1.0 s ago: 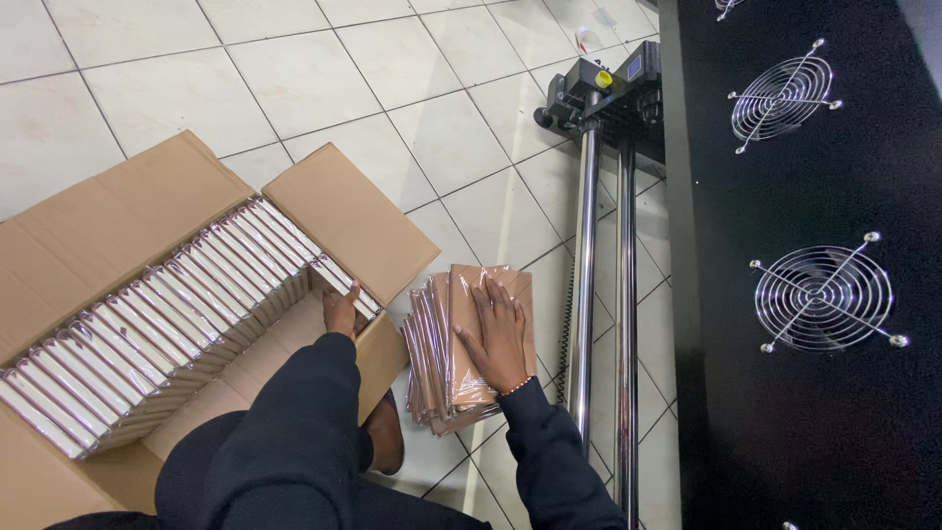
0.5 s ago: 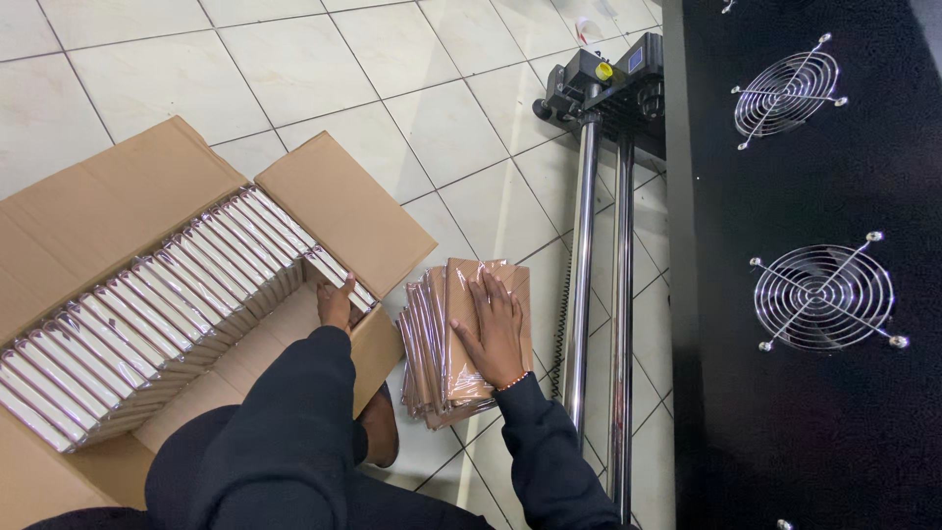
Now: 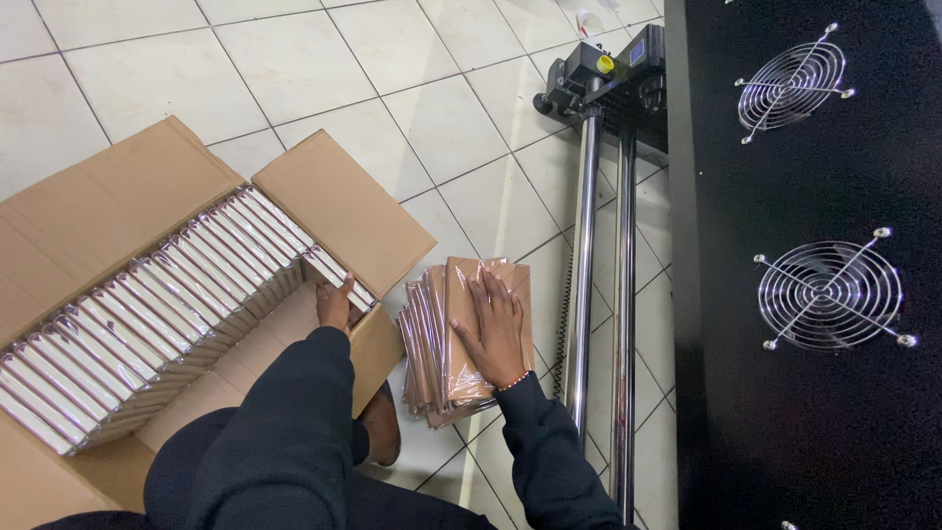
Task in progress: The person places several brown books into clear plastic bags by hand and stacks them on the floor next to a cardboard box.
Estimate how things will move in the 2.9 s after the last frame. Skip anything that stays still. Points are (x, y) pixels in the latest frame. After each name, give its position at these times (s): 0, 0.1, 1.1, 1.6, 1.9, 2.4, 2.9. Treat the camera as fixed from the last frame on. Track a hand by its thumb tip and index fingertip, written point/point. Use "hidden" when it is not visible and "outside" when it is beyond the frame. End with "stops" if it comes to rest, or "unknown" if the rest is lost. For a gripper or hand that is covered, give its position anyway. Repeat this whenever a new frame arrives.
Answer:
brown book in clear plastic bag: (489, 327) (489, 327) (489, 327) (488, 330) (492, 361) (504, 368) (373, 269)
left hand: (349, 271)/(319, 281) (348, 271)/(318, 281) (351, 268)/(320, 281) (348, 270)/(320, 281) (348, 269)/(321, 282) (343, 270)/(317, 283) (297, 302)/(328, 289)
right hand: (450, 320)/(467, 280) (450, 321)/(467, 280) (449, 321)/(466, 281) (475, 328)/(491, 273) (500, 340)/(528, 291) (551, 330)/(556, 326) (438, 266)/(456, 249)

